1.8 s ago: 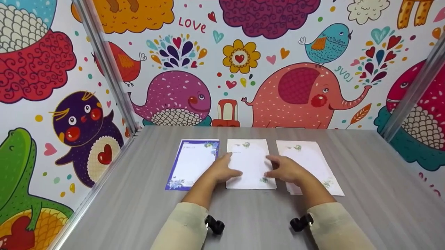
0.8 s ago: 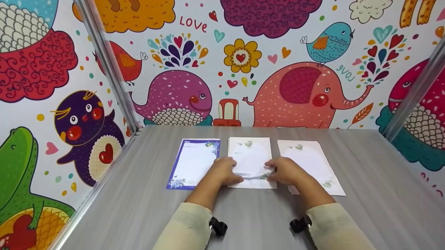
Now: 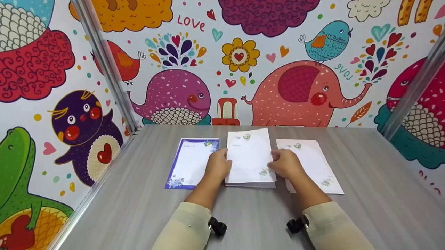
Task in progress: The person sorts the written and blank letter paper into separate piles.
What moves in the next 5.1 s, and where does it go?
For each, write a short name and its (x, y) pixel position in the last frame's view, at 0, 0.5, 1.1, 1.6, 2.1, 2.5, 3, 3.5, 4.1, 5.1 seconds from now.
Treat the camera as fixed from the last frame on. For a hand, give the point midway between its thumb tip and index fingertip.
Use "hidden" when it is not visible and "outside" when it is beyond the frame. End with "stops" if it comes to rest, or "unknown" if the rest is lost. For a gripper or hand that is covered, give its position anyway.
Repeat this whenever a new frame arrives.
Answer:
written white floral letter paper: (250, 156) (241, 153) (212, 154) (201, 158) (197, 163) stops
left hand: (228, 158) (218, 157) (189, 157) (178, 160) (174, 162) (178, 158) (203, 153) (229, 151) (236, 161) (242, 176)
right hand: (270, 163) (262, 158) (233, 159) (221, 163) (218, 165) (221, 162) (242, 154) (266, 154) (264, 163) (262, 177)

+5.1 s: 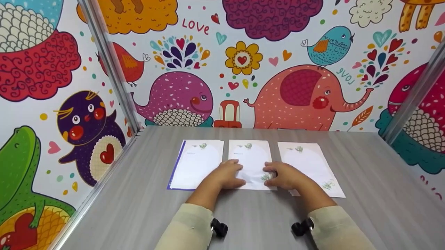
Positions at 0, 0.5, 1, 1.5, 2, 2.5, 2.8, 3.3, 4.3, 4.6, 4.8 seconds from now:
written white floral letter paper: (251, 165) (251, 164) (251, 164) (252, 159) (240, 154) (211, 158) (201, 161) (198, 165) stops
left hand: (244, 178) (240, 177) (239, 171) (229, 161) (216, 158) (189, 158) (178, 160) (177, 163) (219, 152) (232, 153) (234, 156)
right hand: (263, 180) (267, 180) (269, 176) (274, 167) (261, 162) (228, 164) (219, 168) (218, 169) (255, 156) (267, 156) (268, 159)

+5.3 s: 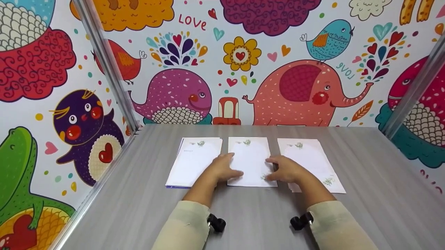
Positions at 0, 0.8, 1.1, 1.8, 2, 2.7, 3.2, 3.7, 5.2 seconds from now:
blank white floral letter paper: (250, 161) (251, 160) (250, 160) (252, 160) (254, 159) (287, 154) (306, 165) stops
left hand: (238, 166) (237, 171) (236, 170) (230, 161) (232, 160) (262, 159) (284, 167) (288, 168) (236, 157)
right hand: (265, 171) (266, 173) (268, 170) (274, 166) (275, 163) (311, 161) (330, 167) (334, 167) (267, 162)

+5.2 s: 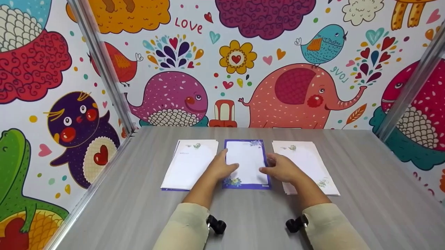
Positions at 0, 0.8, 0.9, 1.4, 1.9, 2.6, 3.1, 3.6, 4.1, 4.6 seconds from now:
blank blue-bordered letter paper: (246, 164) (246, 164) (246, 164) (247, 164) (247, 161) (248, 162) (249, 162) (250, 161) (273, 157) (301, 161)
left hand: (232, 159) (241, 177) (240, 177) (239, 174) (237, 174) (237, 174) (232, 168) (230, 164) (251, 161) (275, 167)
right hand: (262, 164) (259, 179) (259, 179) (259, 179) (260, 177) (261, 178) (265, 171) (272, 166) (295, 162) (320, 166)

